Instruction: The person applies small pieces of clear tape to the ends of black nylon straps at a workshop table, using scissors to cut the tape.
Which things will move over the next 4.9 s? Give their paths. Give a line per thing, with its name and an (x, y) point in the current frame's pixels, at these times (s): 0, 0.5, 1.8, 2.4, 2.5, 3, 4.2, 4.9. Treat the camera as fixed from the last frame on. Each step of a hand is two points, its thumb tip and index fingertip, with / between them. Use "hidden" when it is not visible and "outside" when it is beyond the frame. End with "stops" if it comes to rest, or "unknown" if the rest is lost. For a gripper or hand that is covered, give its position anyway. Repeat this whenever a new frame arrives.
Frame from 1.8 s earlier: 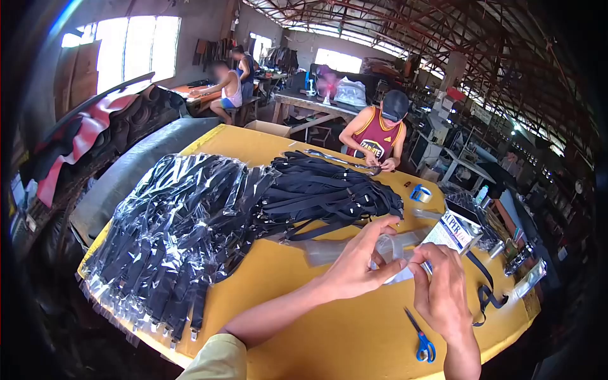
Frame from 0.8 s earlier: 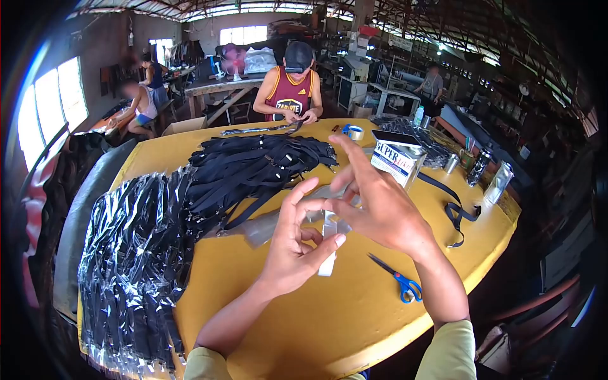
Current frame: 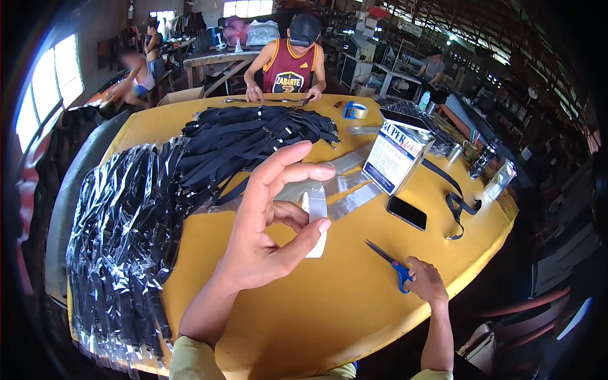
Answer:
blue-handled scissors: (395, 265) (427, 239) (398, 208) (396, 203) (399, 201) (353, 272) stops
roll of clear tape: (313, 225) (304, 221) (317, 232) (307, 243) (310, 235) (290, 214) hidden hidden
small piece of clear tape: hidden hidden hidden (321, 161) (307, 140) (308, 143) (418, 225) (488, 254)
left hand: (321, 222)/(301, 143) (314, 223)/(289, 134) (328, 232)/(306, 142) (323, 232)/(303, 139) (318, 224)/(288, 131) (315, 219)/(262, 119) (293, 183)/(243, 134) (319, 175)/(264, 104)
right hand: (406, 283)/(408, 266) (429, 273)/(429, 237) (433, 243)/(416, 206) (428, 241)/(412, 203) (423, 243)/(413, 203) (370, 286)/(367, 272) (423, 228)/(441, 205) (490, 252)/(497, 254)

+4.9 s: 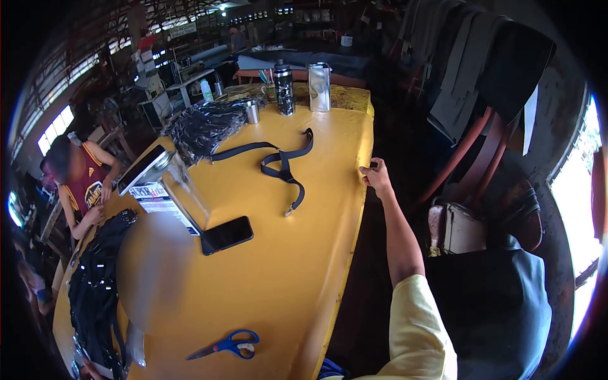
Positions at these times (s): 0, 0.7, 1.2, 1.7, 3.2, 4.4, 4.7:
right hand: (360, 168)/(371, 160) (355, 164)/(365, 158) (354, 166)/(365, 169) (379, 156)/(381, 164) unknown

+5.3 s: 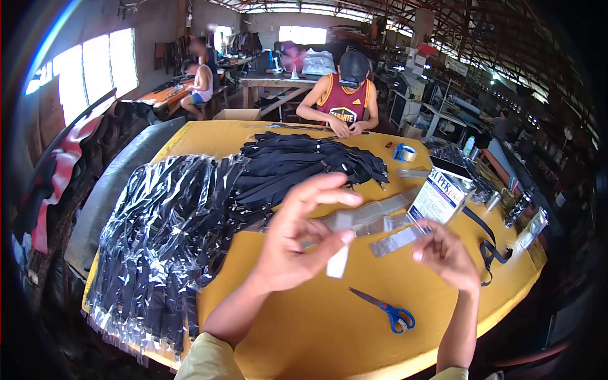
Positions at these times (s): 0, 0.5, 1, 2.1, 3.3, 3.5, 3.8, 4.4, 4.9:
blue-handled scissors: (387, 308) (385, 307) (384, 306) (432, 260) (435, 241) (431, 245) (436, 258) (431, 258) (429, 255)
roll of clear tape: (336, 251) (280, 206) (317, 255) (331, 238) (342, 252) (350, 256) (359, 257) (365, 266) (365, 267)
left hand: (346, 232)/(336, 172) (278, 190)/(252, 133) (306, 367)/(280, 151) (328, 230)/(316, 151) (347, 246)/(330, 162) (350, 256)/(338, 169) (358, 257)/(350, 175) (365, 268)/(359, 182) (365, 263)/(359, 181)
right hand: (417, 257)/(419, 225) (404, 320)/(404, 303) (400, 325)/(401, 302) (426, 296)/(435, 259) (443, 285)/(447, 240) (442, 286)/(442, 246) (451, 296)/(447, 261) (452, 293)/(442, 257) (453, 288)/(439, 252)

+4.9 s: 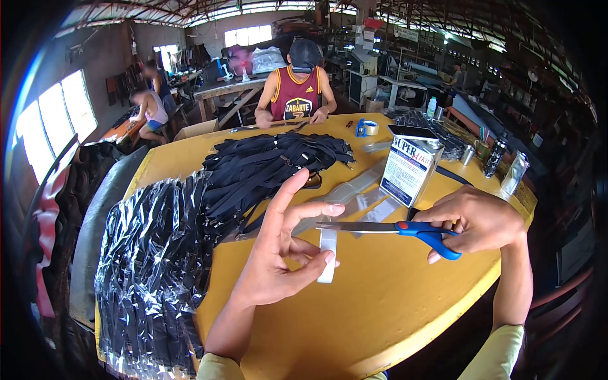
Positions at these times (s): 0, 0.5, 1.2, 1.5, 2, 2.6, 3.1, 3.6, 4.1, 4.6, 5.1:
blue-handled scissors: (401, 227) (398, 224) (365, 282) stops
roll of clear tape: (327, 256) (312, 258) (302, 236) (309, 235) (305, 232) (298, 223) (286, 217) (329, 226) (330, 221) (331, 219) (289, 214)
small piece of clear tape: hidden (311, 179) (324, 186) (330, 190) (336, 195) (329, 198) (473, 246) (509, 254) (508, 249) (508, 245) hidden
left hand: (328, 252)/(298, 170) (316, 246)/(281, 162) (319, 238)/(299, 177) (327, 239)/(313, 191) (327, 238)/(315, 194) (317, 230)/(310, 191) (268, 198)/(215, 158) (333, 207)/(263, 155) (333, 211)/(278, 158) (327, 206)/(293, 152) (276, 201)/(206, 151)
right hand: (434, 257)/(409, 223) (428, 255)/(409, 220) (364, 274)/(366, 262) (340, 199)/(345, 166) (338, 203)/(347, 169) (339, 203)/(362, 168) (470, 255)/(480, 244) (511, 252)/(516, 254) (510, 248)/(514, 249) (508, 245)/(509, 251) (521, 253)/(520, 258)

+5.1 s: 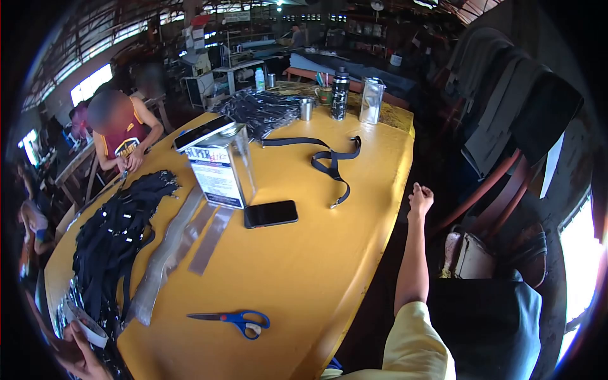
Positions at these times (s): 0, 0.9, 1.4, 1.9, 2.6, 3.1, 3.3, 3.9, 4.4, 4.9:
roll of clear tape: (87, 328) (83, 333) (90, 330) (89, 336) (76, 338) hidden hidden (74, 356) (73, 338) (76, 335)
right hand: (413, 181)/(414, 186) (374, 203)/(371, 194) (391, 188)/(398, 175) (391, 187)/(399, 177) unknown

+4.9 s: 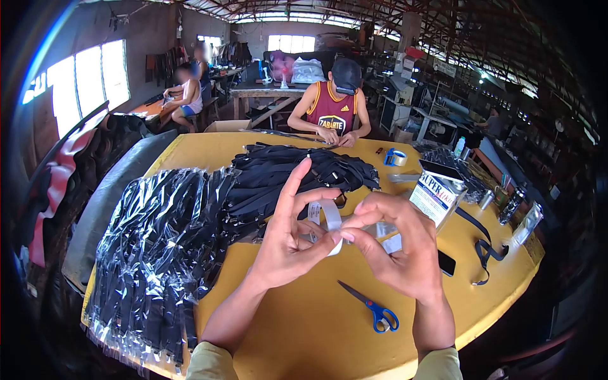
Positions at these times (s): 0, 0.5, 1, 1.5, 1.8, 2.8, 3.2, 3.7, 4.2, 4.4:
blue-handled scissors: (371, 306) (371, 306) (371, 306) (371, 306) (371, 306) (373, 305) (421, 279) (425, 258) (416, 258) (416, 258)
roll of clear tape: (325, 227) (331, 234) (329, 238) (336, 250) (341, 252) (324, 251) (321, 253) (333, 260) (337, 266) (338, 268)
left hand: (333, 235)/(300, 161) (339, 232)/(315, 170) (339, 231)/(312, 172) (345, 243)/(322, 177) (348, 244)/(324, 176) (331, 241)/(314, 186) (328, 247)/(314, 183) (338, 257)/(326, 190) (343, 260)/(333, 195) (342, 262)/(334, 195)
right hand: (354, 232)/(363, 201) (354, 215)/(364, 177) (355, 218)/(366, 177) (360, 209)/(370, 158) (358, 208)/(377, 155) (386, 320)/(384, 302) (426, 311)/(427, 284) (440, 301)/(439, 254) (435, 296)/(430, 255) (437, 295)/(431, 256)

